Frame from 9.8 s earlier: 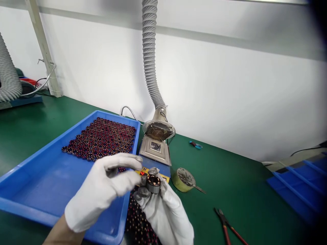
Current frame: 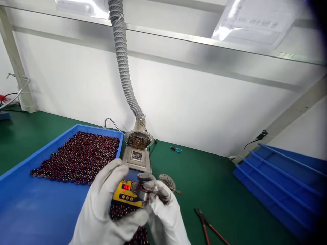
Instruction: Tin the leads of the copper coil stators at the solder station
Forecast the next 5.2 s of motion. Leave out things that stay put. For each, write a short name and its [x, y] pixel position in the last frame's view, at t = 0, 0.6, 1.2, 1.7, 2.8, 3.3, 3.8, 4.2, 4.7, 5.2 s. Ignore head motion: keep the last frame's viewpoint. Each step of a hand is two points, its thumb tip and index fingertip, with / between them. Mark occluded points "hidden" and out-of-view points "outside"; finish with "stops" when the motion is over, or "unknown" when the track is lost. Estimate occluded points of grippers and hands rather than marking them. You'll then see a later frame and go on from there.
copper coil stator: [143, 193] [136, 201] [134, 194] [128, 197] [134, 208] [134, 201] [134, 195] [132, 192] [122, 200] [125, 199]
left hand: [135, 200]/[130, 176] [131, 201]/[135, 196] [121, 198]/[133, 194] [124, 204]/[136, 188] [121, 202]/[136, 190] [124, 203]/[131, 187] [124, 197]/[130, 192] [124, 211]/[129, 178] [111, 180]/[114, 184] [111, 188]/[110, 189]
right hand: [148, 192]/[149, 188] [156, 188]/[154, 190] [135, 188]/[134, 185] [135, 198]/[130, 187] [129, 210]/[134, 196] [131, 210]/[144, 181] [132, 193]/[136, 186] [141, 192]/[136, 186] [131, 201]/[128, 186] [133, 202]/[130, 185]

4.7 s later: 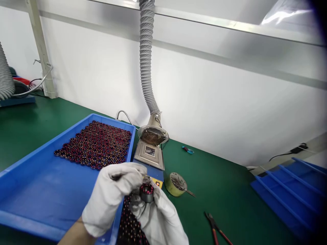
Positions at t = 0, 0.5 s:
left hand: [137, 172]/[140, 176] [138, 180]/[139, 180]

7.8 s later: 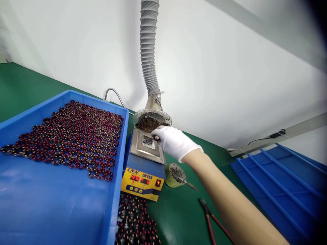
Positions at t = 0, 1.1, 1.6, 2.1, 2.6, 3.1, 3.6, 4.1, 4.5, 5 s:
copper coil stator: [156, 137] [99, 192] [80, 177] hidden hidden hidden hidden hidden hidden hidden
copper coil stator: hidden hidden hidden hidden outside [212, 227] outside outside outside outside
right hand: [163, 139]/[153, 136] [85, 207]/[97, 173] [77, 184]/[81, 177] unknown

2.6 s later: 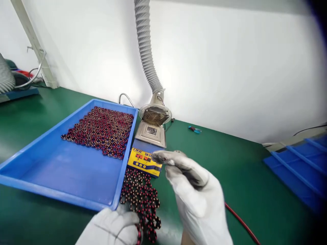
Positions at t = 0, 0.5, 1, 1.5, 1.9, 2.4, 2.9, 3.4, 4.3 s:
copper coil stator: [138, 233] [165, 155] [151, 164] [152, 156] [142, 161] [140, 158] [143, 159] [149, 156] [145, 161]
left hand: [135, 232]/[134, 229] [153, 161]/[151, 142] [149, 167]/[157, 156] [143, 160]/[150, 148] [135, 153]/[142, 154] [130, 154]/[131, 145] [131, 153]/[137, 145] [136, 161]/[142, 141] [134, 162]/[142, 157]
right hand: [165, 166]/[164, 157] [167, 159]/[168, 152] [151, 167]/[157, 161] [153, 160]/[157, 149] [148, 153]/[145, 152] [147, 162]/[141, 152] [149, 154]/[144, 152] [156, 155]/[150, 150] [152, 161]/[147, 150]

